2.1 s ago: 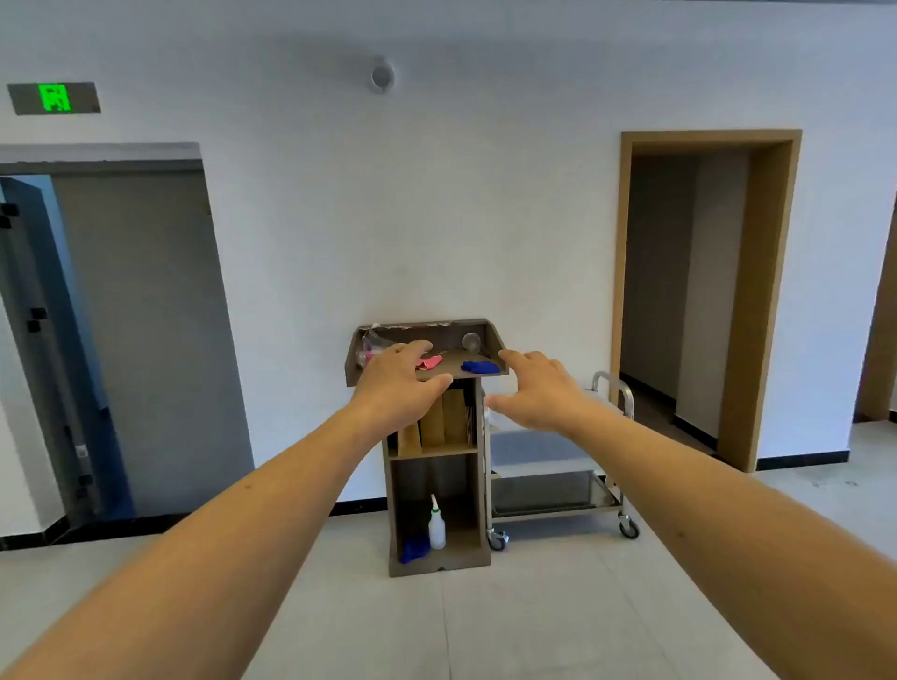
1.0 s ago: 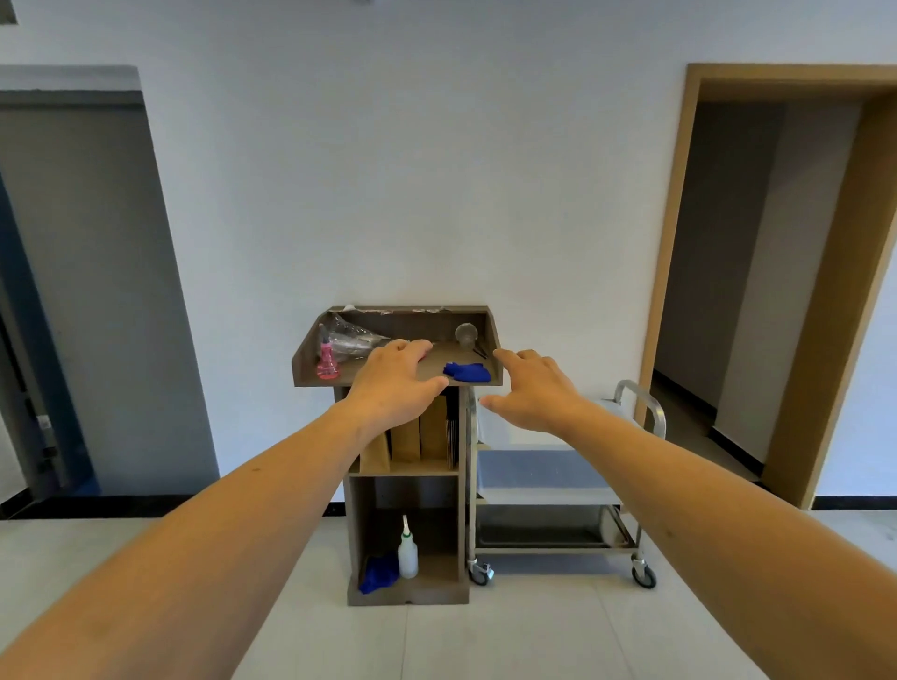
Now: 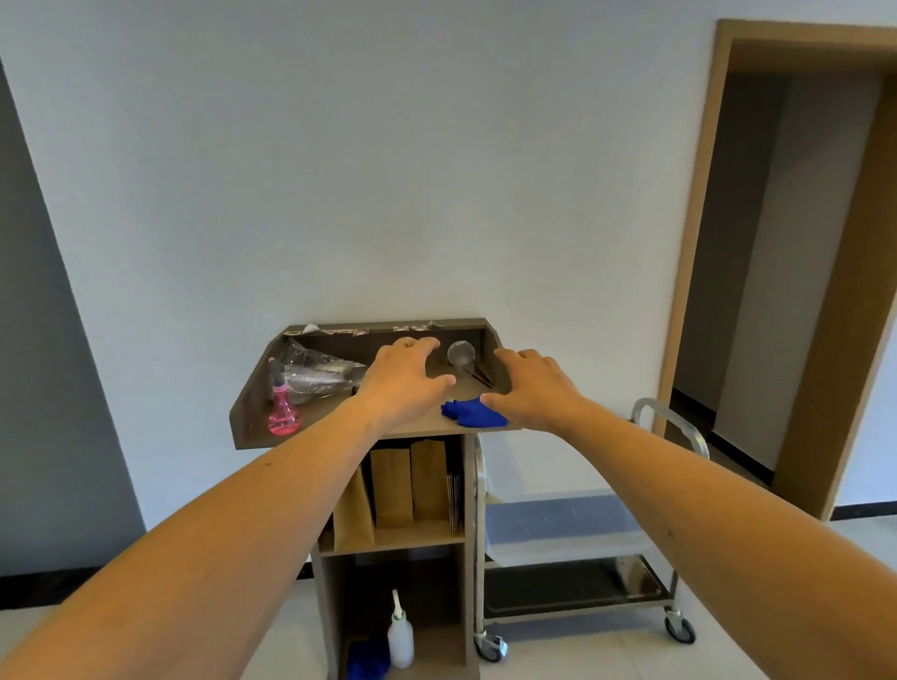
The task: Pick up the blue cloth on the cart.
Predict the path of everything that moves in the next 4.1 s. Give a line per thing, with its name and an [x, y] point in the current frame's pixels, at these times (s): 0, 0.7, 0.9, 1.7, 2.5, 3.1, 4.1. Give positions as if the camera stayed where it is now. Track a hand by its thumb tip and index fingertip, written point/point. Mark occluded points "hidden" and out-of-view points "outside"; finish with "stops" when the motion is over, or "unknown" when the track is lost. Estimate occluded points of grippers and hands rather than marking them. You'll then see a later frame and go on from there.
left hand: [452, 374]/[437, 337] [500, 340]/[483, 315] [488, 336]/[474, 314] [449, 313]/[442, 300] [457, 325]/[446, 314] [445, 360]/[435, 351] [444, 364]/[436, 354]
right hand: [481, 396]/[497, 354] [516, 351]/[521, 324] [502, 347]/[509, 321] [457, 324]/[467, 307] [463, 328]/[468, 316] [451, 365]/[458, 352] [447, 407]/[460, 407]

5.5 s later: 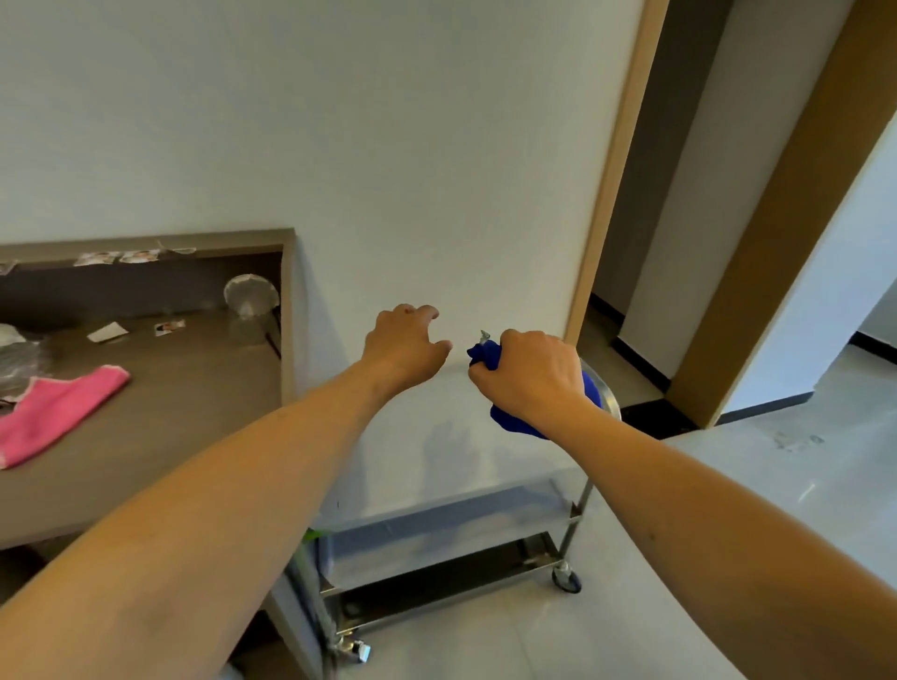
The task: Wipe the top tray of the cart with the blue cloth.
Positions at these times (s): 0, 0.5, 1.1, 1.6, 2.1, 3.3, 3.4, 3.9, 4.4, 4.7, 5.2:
blue cloth with white tag: [533, 393] [484, 393] [415, 428] [401, 473] [378, 479] [347, 410] [348, 412] [381, 454] [411, 461] [403, 417] [406, 410]
left hand: [448, 338]/[432, 310] [409, 385]/[394, 374] [355, 447]/[335, 441] [353, 502]/[329, 505] [343, 504]/[317, 504] [341, 470]/[318, 468] [341, 472]/[318, 468] [341, 469]/[318, 467] [351, 462]/[335, 449] [384, 444]/[353, 442] [389, 445]/[355, 440]
right hand: [481, 356]/[509, 367] [445, 367]/[464, 375] [373, 419]/[393, 418] [363, 481]/[380, 471] [364, 504]/[347, 492] [326, 420]/[320, 410] [327, 423]/[322, 411] [359, 464]/[352, 449] [390, 471]/[383, 455] [380, 421]/[379, 407] [384, 411]/[385, 397]

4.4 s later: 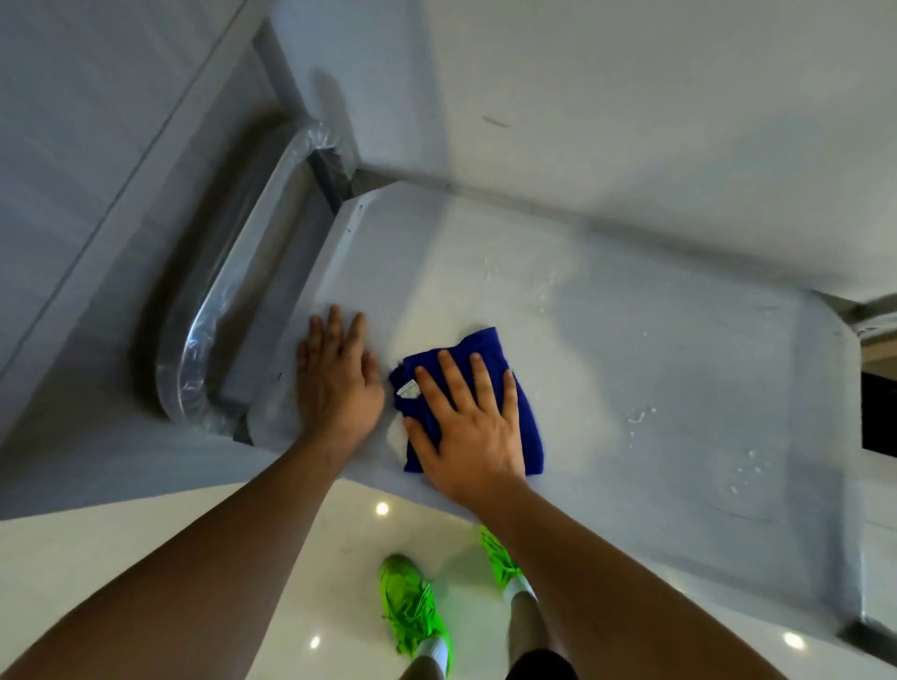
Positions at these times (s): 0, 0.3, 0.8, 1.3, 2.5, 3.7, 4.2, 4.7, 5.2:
blue cloth with white tag: [467, 404] [503, 298] [517, 285] [524, 462] [669, 303] [764, 446] [787, 341] [795, 547] [792, 476]
left hand: [366, 352]/[354, 312] [435, 351]/[392, 308] [443, 356]/[397, 307] [449, 351]/[404, 309] [585, 349]/[555, 306] [667, 404]/[660, 375] [676, 406]/[654, 374] [706, 429]/[662, 365] [692, 409]/[666, 366]
right hand: [413, 416]/[424, 370] [452, 296]/[471, 259] [469, 278]/[492, 242] [468, 451]/[495, 407] [625, 282]/[653, 253] [716, 409]/[751, 383] [745, 313]/[776, 289] [753, 501]/[789, 480] [757, 430]/[791, 410]

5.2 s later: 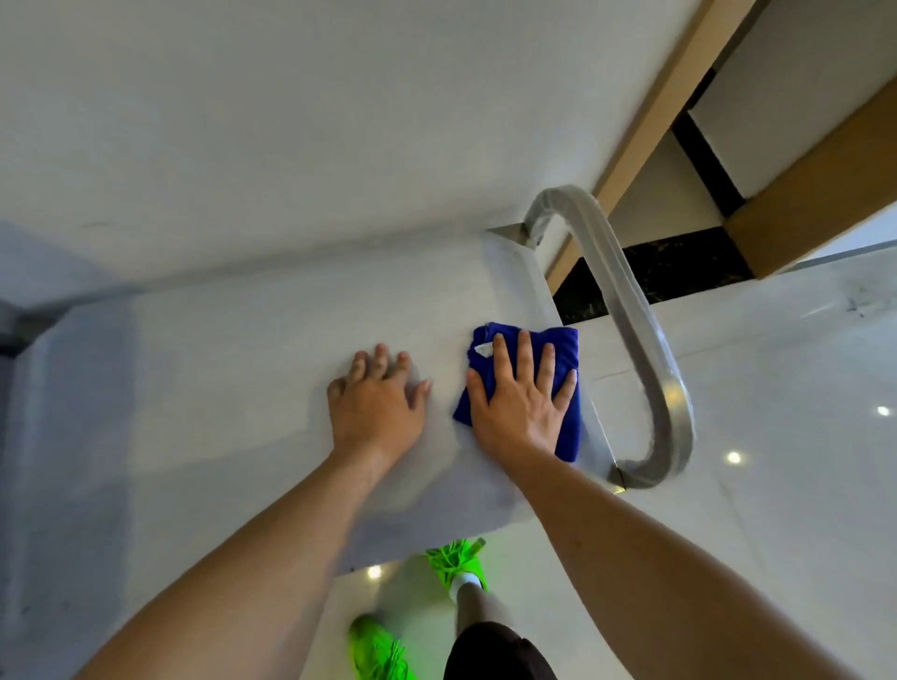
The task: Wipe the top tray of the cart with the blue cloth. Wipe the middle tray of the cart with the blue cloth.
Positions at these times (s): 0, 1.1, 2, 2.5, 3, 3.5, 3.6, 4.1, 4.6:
blue cloth with white tag: [521, 388] [88, 440] [530, 403] [276, 458] [156, 555] [456, 492] [512, 485] [500, 525] [482, 548]
left hand: [423, 380]/[400, 351] [19, 541]/outside [371, 391]/[349, 351] [152, 473]/[121, 436] [22, 562]/outside [348, 512]/[321, 452] [361, 525]/[333, 466] [371, 623]/[334, 577] [394, 611]/[367, 573]
right hand: [477, 368]/[504, 335] [23, 498]/[20, 444] [488, 381]/[516, 349] [211, 465]/[237, 409] [76, 668]/[26, 588] [401, 500]/[420, 444] [459, 482]/[481, 431] [470, 544]/[489, 516] [464, 550]/[476, 523]

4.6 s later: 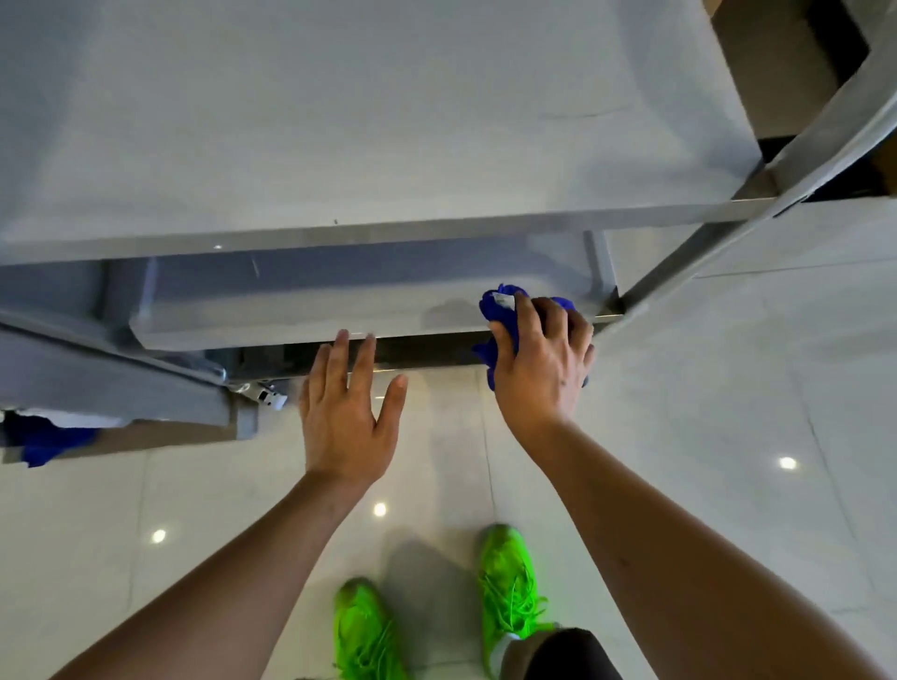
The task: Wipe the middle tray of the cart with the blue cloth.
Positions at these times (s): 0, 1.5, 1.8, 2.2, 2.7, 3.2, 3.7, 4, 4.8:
blue cloth with white tag: [526, 328] [533, 195] [526, 154] [528, 167] [530, 286] [459, 277] [455, 184] [450, 148] [397, 294]
left hand: [398, 376]/[371, 338] [459, 291]/[457, 273] [458, 290]/[457, 274] [458, 289]/[455, 271] [457, 282]/[458, 261] [383, 285]/[375, 278] [384, 272]/[377, 267] [385, 271]/[379, 268] [316, 280]/[316, 274]
right hand: [501, 322]/[521, 300] [495, 175]/[516, 156] [492, 133]/[515, 121] [493, 152]/[519, 134] [497, 260]/[508, 237] [414, 258]/[429, 228] [417, 165]/[433, 150] [413, 122]/[445, 120] [345, 280]/[359, 246]

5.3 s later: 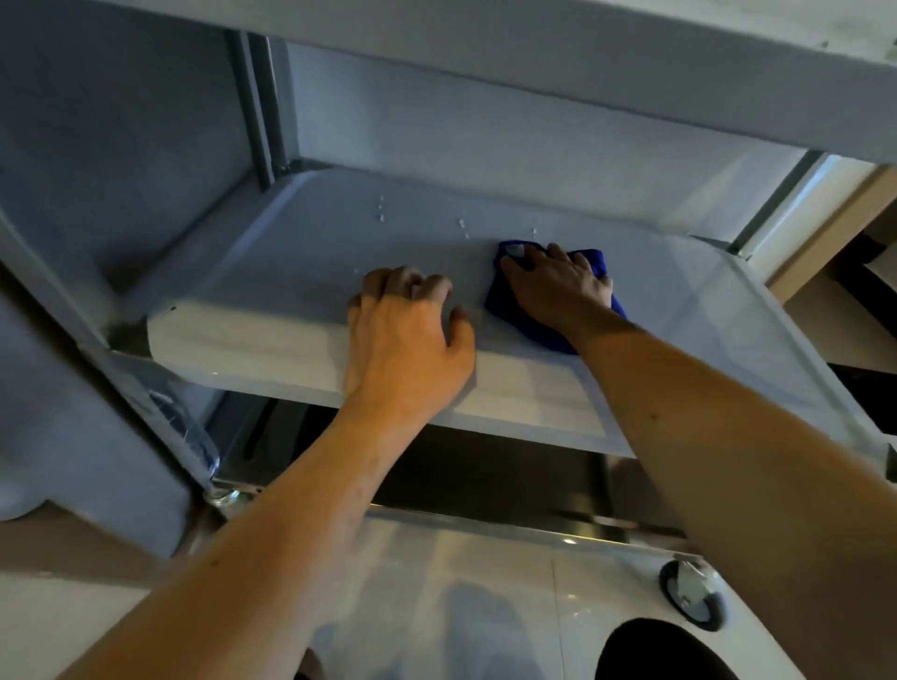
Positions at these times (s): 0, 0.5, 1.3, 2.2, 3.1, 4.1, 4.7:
blue cloth with white tag: [551, 294] [491, 227] [441, 377] [364, 240] [435, 229] [591, 304] [350, 261]
left hand: [460, 314]/[444, 292] [444, 299]/[423, 272] [223, 305]/[222, 263] [230, 269]/[221, 241] [312, 259]/[278, 235] [409, 255]/[384, 235] [233, 252]/[230, 269]
right hand: [510, 259]/[521, 254] [455, 197]/[464, 196] [364, 343]/[367, 306] [324, 201]/[348, 204] [398, 202]/[415, 198] [542, 269]/[561, 251] [291, 228]/[312, 213]

